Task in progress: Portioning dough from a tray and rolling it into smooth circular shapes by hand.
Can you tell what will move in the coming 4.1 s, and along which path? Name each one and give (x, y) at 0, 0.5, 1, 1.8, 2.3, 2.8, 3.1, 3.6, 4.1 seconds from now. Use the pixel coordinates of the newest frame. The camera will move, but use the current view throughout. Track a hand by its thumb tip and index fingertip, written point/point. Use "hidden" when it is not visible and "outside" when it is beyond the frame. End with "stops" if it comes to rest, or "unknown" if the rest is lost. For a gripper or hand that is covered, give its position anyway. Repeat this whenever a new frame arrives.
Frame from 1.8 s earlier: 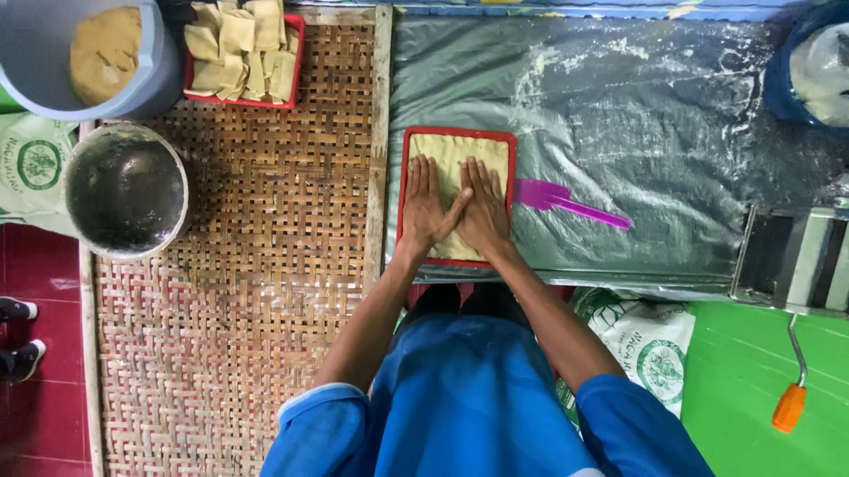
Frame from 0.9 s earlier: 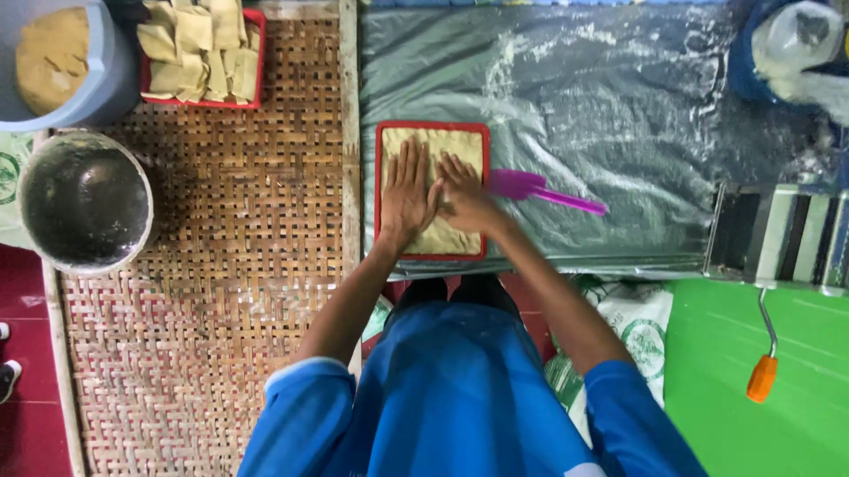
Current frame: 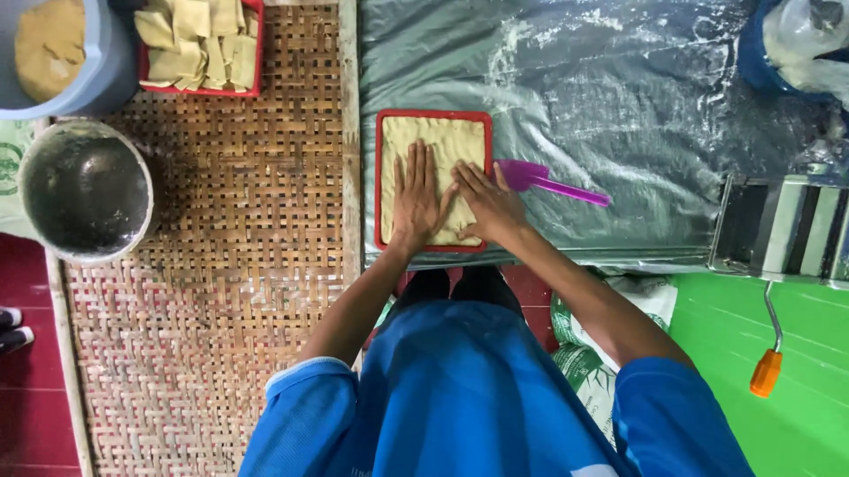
left hand: (459, 185)/(430, 148) (454, 251)/(452, 184) (453, 251)/(454, 184) (446, 233)/(441, 169) (435, 235)/(430, 196) (449, 221)/(430, 188) (451, 218)/(426, 176) (457, 197)/(429, 157) (459, 173)/(431, 138)
right hand: (460, 239)/(452, 173) (470, 239)/(450, 175) (472, 244)/(453, 175) (445, 233)/(452, 170) (433, 242)/(428, 198) (433, 229)/(432, 185) (431, 213)/(434, 173) (436, 202)/(438, 170) (426, 207)/(441, 164)

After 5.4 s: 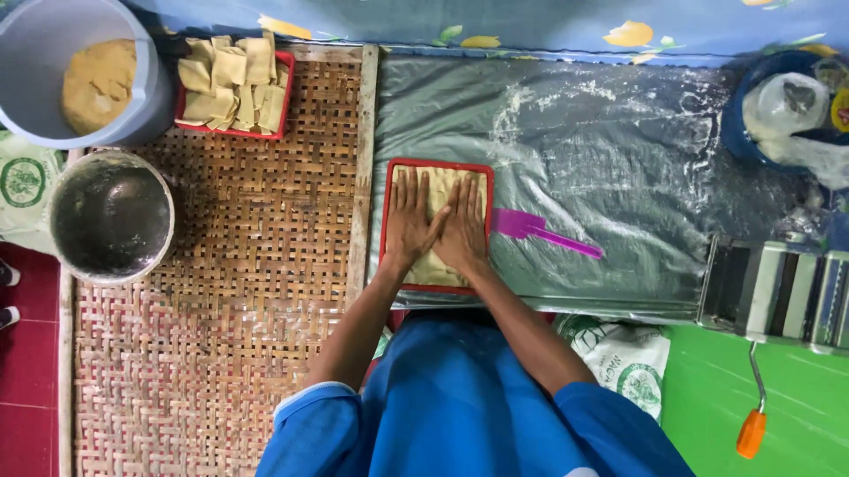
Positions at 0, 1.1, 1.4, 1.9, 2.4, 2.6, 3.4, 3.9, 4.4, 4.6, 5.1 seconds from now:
small piece of pale dough: hidden hidden hidden hidden hidden hidden (456, 190) (462, 204) stops
left hand: (452, 211)/(426, 175) (456, 214)/(437, 178) (456, 212)/(441, 178) (455, 218)/(438, 182) (453, 217)/(435, 180) (453, 217)/(434, 181) (476, 243)/(448, 182) (469, 222)/(447, 184) (463, 220)/(451, 194) (463, 221)/(452, 191) (464, 222)/(452, 199)
right hand: (433, 219)/(455, 180) (458, 198)/(476, 175) (455, 204)/(475, 173) (451, 203)/(469, 181) (449, 206)/(464, 185) (447, 205)/(464, 182) (454, 197)/(451, 183) (461, 205)/(457, 194) (461, 226)/(448, 187) (460, 220)/(454, 200) (462, 220)/(462, 203)

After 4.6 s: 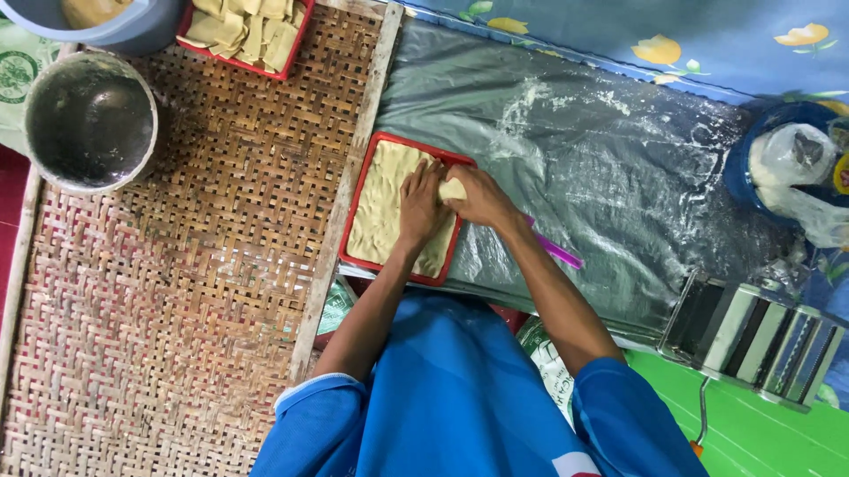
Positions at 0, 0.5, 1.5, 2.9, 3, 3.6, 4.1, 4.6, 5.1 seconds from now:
small piece of pale dough: (452, 189) (456, 188) hidden (486, 181) (484, 177) (458, 190) (466, 186) (487, 161) (461, 186)
left hand: (450, 206)/(445, 173) (451, 207)/(443, 181) (455, 201)/(450, 178) (473, 214)/(458, 181) (481, 211)/(464, 176) (453, 196)/(454, 172) (452, 195)/(452, 176) (487, 198)/(467, 174) (442, 154)/(468, 142)
right hand: (446, 202)/(445, 181) (449, 203)/(452, 185) (457, 164)/(457, 179) (482, 144)/(473, 148) (483, 136)/(471, 154) (456, 194)/(455, 183) (457, 181)/(455, 172) (513, 133)/(486, 133) (479, 153)/(464, 166)

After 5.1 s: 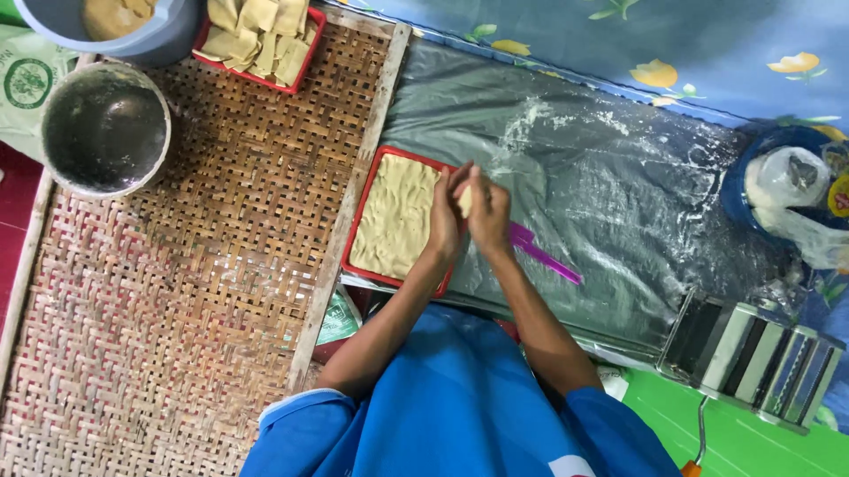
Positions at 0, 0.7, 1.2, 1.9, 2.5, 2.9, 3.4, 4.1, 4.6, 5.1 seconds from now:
small piece of pale dough: (464, 200) (444, 196) (455, 200) (464, 198) (476, 209) (491, 212) (502, 217) (525, 226) (535, 218) (543, 215)
left hand: (447, 169)/(471, 158) (412, 148)/(472, 167) (476, 180)/(475, 170) (464, 195)/(467, 197) (499, 221)/(492, 209) (491, 199)/(501, 210) (517, 229)/(508, 216) (533, 222)/(532, 220) (552, 225)/(541, 214) (541, 200)/(542, 204)
right hand: (482, 169)/(467, 181) (492, 183)/(480, 156) (450, 233)/(455, 167) (457, 223)/(461, 169) (494, 220)/(481, 171) (491, 217)/(491, 171) (482, 246)/(507, 191) (499, 243)/(525, 183) (515, 239)/(522, 189) (525, 231)/(533, 191)

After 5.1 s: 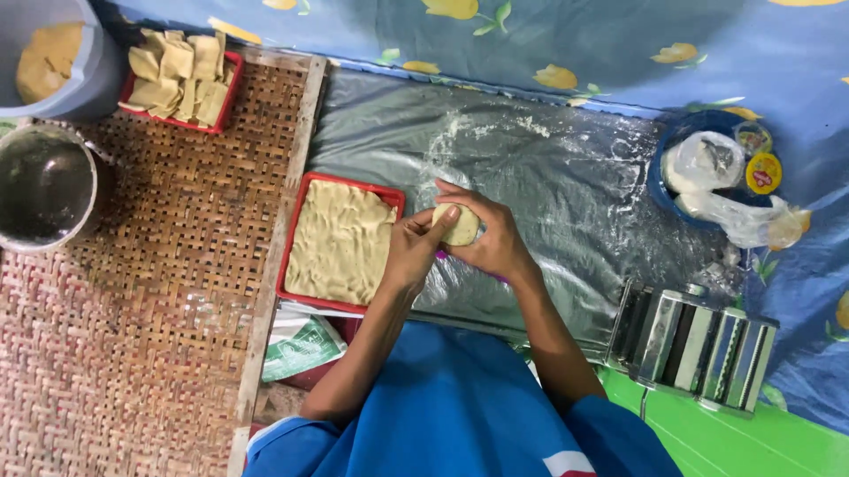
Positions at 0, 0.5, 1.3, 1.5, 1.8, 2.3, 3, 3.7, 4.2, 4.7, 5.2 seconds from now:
small piece of pale dough: (456, 224) (455, 234) (464, 232) (462, 228) (454, 217) (456, 216) (474, 224) (488, 216) (484, 224) (467, 222) (467, 224)
left hand: (457, 209)/(461, 213) (474, 245)/(469, 216) (488, 243)/(474, 217) (479, 239)/(469, 216) (463, 213)/(461, 205) (482, 217)/(468, 209) (496, 232)/(491, 216) (456, 207)/(472, 205) (478, 225)/(471, 214) (472, 216)/(454, 200) (469, 216)/(457, 198)
right hand: (435, 241)/(435, 202) (443, 271)/(432, 206) (442, 254)/(437, 212) (438, 250)/(438, 201) (451, 254)/(462, 177) (455, 253)/(469, 176) (492, 218)/(490, 207) (476, 233)/(487, 196) (497, 195)/(481, 247) (468, 221)/(474, 203) (485, 220)/(478, 202)

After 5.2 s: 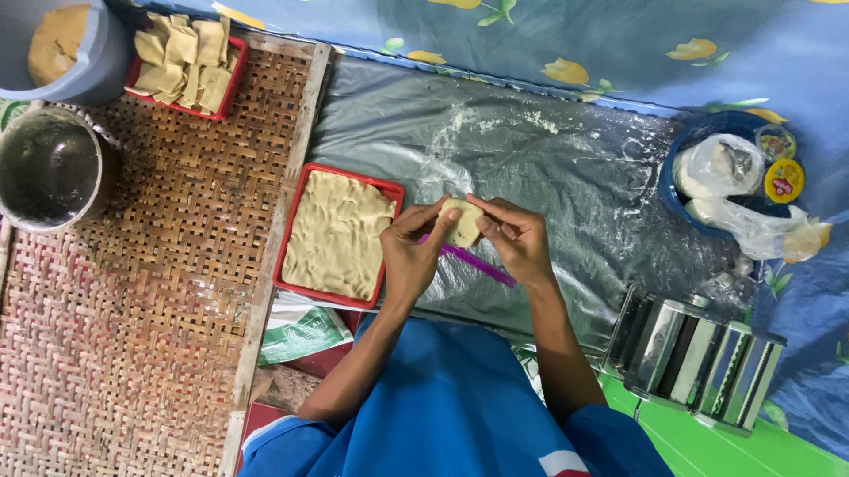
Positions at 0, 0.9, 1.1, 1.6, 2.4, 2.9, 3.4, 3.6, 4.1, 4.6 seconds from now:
left hand: (462, 215)/(450, 196) (444, 206)/(442, 197) (450, 210)/(442, 195) (460, 224)/(447, 206) (455, 223)/(448, 214) (450, 219)/(449, 209) (452, 217)/(449, 207) (455, 220)/(451, 211) (455, 218)/(443, 198) (448, 211)/(443, 205)
right hand: (480, 218)/(474, 200) (488, 206)/(477, 181) (477, 212)/(477, 181) (463, 213)/(456, 198) (460, 214)/(456, 210) (460, 211)/(460, 208) (459, 217)/(457, 203) (460, 215)/(455, 204) (454, 220)/(449, 202) (459, 210)/(452, 198)

